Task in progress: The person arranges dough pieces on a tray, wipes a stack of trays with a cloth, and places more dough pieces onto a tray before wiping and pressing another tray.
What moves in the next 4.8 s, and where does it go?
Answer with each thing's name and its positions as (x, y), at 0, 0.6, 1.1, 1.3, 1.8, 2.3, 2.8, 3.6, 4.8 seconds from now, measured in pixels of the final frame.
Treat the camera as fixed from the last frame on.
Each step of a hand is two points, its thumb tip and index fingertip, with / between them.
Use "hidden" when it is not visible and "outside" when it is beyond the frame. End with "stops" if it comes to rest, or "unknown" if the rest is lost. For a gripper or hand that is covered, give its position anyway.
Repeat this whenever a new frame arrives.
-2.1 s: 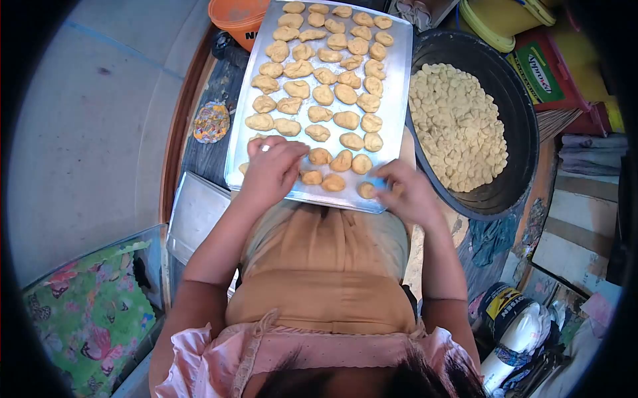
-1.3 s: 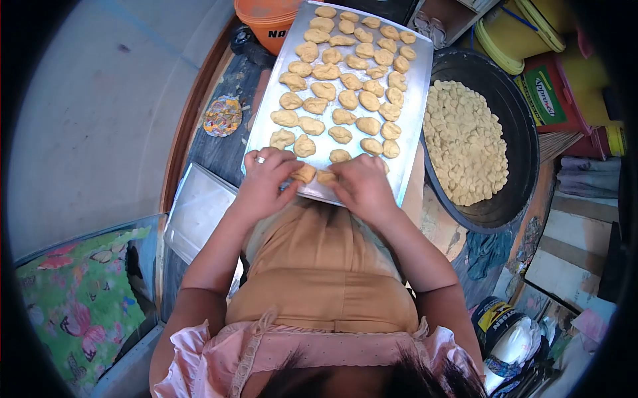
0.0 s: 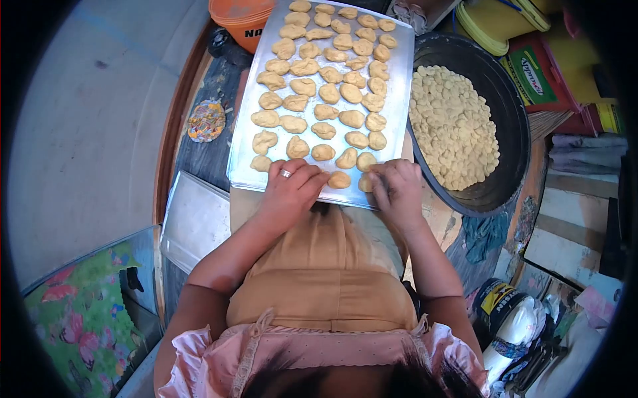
empty metal baking tray: (197, 221) (197, 221) (197, 221) (197, 221) (197, 221) (197, 221) (197, 221) (191, 230) (168, 234)
left hand: (316, 188)/(324, 176) (336, 175)/(345, 162) (349, 150)/(360, 139) (351, 145)/(361, 129) (335, 177)/(341, 159) (314, 167)/(319, 150) (199, 172)/(192, 164) (237, 224)/(234, 214) (143, 251)/(138, 249)
right hand: (373, 178)/(373, 168) (365, 173)/(376, 162) (379, 179)/(382, 163) (373, 182)/(373, 158) (380, 136)/(380, 114) (381, 63)/(390, 54) (251, 96)/(250, 70) (208, 226)/(194, 213) (415, 181)/(417, 168)

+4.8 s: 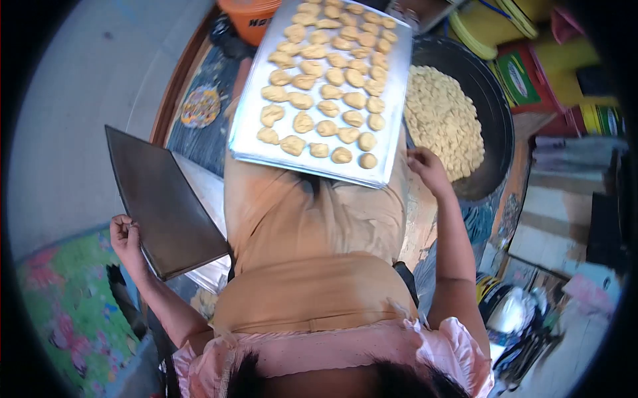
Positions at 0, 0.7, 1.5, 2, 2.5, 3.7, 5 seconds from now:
empty metal baking tray: (164, 204) (210, 144) (166, 153) (90, 182) (87, 113) (329, 60) (322, 52)
round multicolored wiping cloth: hidden hidden (421, 141) (54, 120) (94, 78) (313, 111) (352, 2)
left hand: (134, 224)/(129, 221) (196, 185)/(184, 170) (153, 218)/(147, 200) (129, 300)/(110, 274) (159, 223)/(132, 192) (251, 105)/(243, 95) (246, 102)/(242, 93)
right hand: (409, 163)/(410, 153) (373, 208)/(380, 195) (428, 162)/(418, 128) (61, 148)/(49, 124) (97, 130)/(95, 98) (310, 131)/(304, 101) outside

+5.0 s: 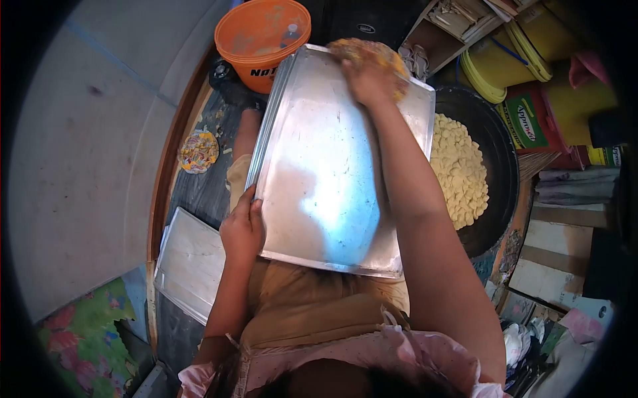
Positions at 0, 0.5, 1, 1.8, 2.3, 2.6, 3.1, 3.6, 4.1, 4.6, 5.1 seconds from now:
empty metal baking tray: (341, 164) (341, 176) (346, 168) (336, 174) (344, 178) (346, 169) (350, 169) (351, 179) (346, 181) (337, 169) (334, 164)
round multicolored wiping cloth: (369, 65) (347, 72) (358, 251) (407, 114) (391, 272) (290, 243) (341, 238) (369, 245) (429, 288) (429, 288) hidden
left hand: (257, 201)/(252, 186) (258, 202)/(254, 187) (259, 204)/(256, 187) (256, 202)/(255, 187) (255, 200)/(254, 187) (248, 197)/(252, 187) (301, 203)/(284, 171) (303, 206)/(284, 174) (361, 254)/(364, 223) (289, 177)/(269, 137) (266, 170)/(256, 141)
right hand: (346, 63)/(364, 55) (322, 73)/(343, 58) (359, 264)/(350, 236) (375, 112)/(393, 108) (392, 285)/(368, 268) (281, 262)/(255, 247) (343, 255)/(328, 232) (374, 247)/(362, 228) (425, 261)/(432, 242) (357, 150)/(356, 121) (339, 110)/(357, 82)

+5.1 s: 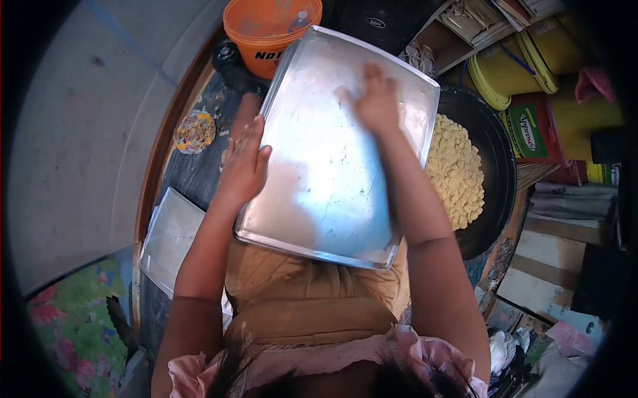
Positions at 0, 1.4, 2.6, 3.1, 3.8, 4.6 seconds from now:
empty metal baking tray: (337, 147) (315, 164) (329, 151) (326, 152) (329, 154) (323, 159)
left hand: (266, 147)/(259, 117) (235, 127)/(242, 118) (245, 126)/(247, 121) (242, 125)/(245, 120) (240, 129)/(238, 118) (241, 137)/(240, 126)
right hand: (346, 94)/(367, 69) (327, 101)/(352, 75) (332, 101)/(351, 79) (331, 99)/(348, 77) (335, 100)/(351, 78) (329, 101)/(349, 78)

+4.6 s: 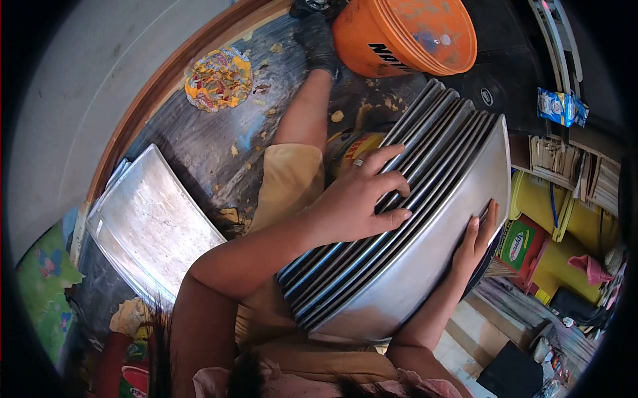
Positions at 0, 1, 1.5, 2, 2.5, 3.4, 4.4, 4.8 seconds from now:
empty metal baking tray: (429, 254) (444, 287) (439, 290) (436, 290) (438, 320) (348, 101) outside outside
left hand: (399, 212)/(401, 194) (412, 232)/(402, 201) (420, 237)/(405, 222) (447, 250)/(409, 214) (461, 303)/(419, 265) (143, 30)/(177, 36) (296, 0)/(261, 4) outside
right hand: (476, 218)/(493, 202) (471, 243)/(491, 224) (453, 276)/(452, 259) (451, 282)/(443, 264) (485, 320)/(484, 293) (499, 45)/(479, 38) (488, 52)/(474, 48) (465, 34)/(457, 34)

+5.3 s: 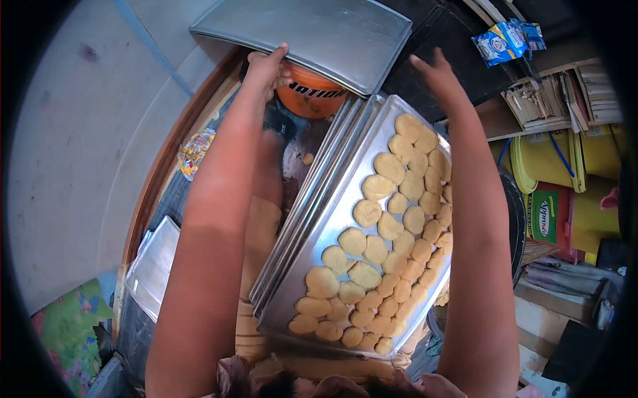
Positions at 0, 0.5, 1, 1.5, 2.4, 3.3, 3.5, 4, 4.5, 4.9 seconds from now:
stack of trays with flattened dough: (369, 234) (383, 276) (379, 284) (379, 298) (377, 273) (380, 289) (384, 294) (381, 271) (336, 300) (314, 364)
left hand: (286, 45)/(278, 56) (327, 245)/(302, 196) (322, 232)/(304, 197) (330, 238)/(319, 206) (324, 238)/(334, 236) (326, 236)/(334, 232) (348, 228)/(349, 223) (334, 233)/(317, 227) (287, 263)/(283, 257) (219, 374)/(227, 328)
right hand: (414, 61)/(438, 53) (464, 289)/(447, 265) (458, 300)/(437, 273) (455, 317)/(435, 288) unknown

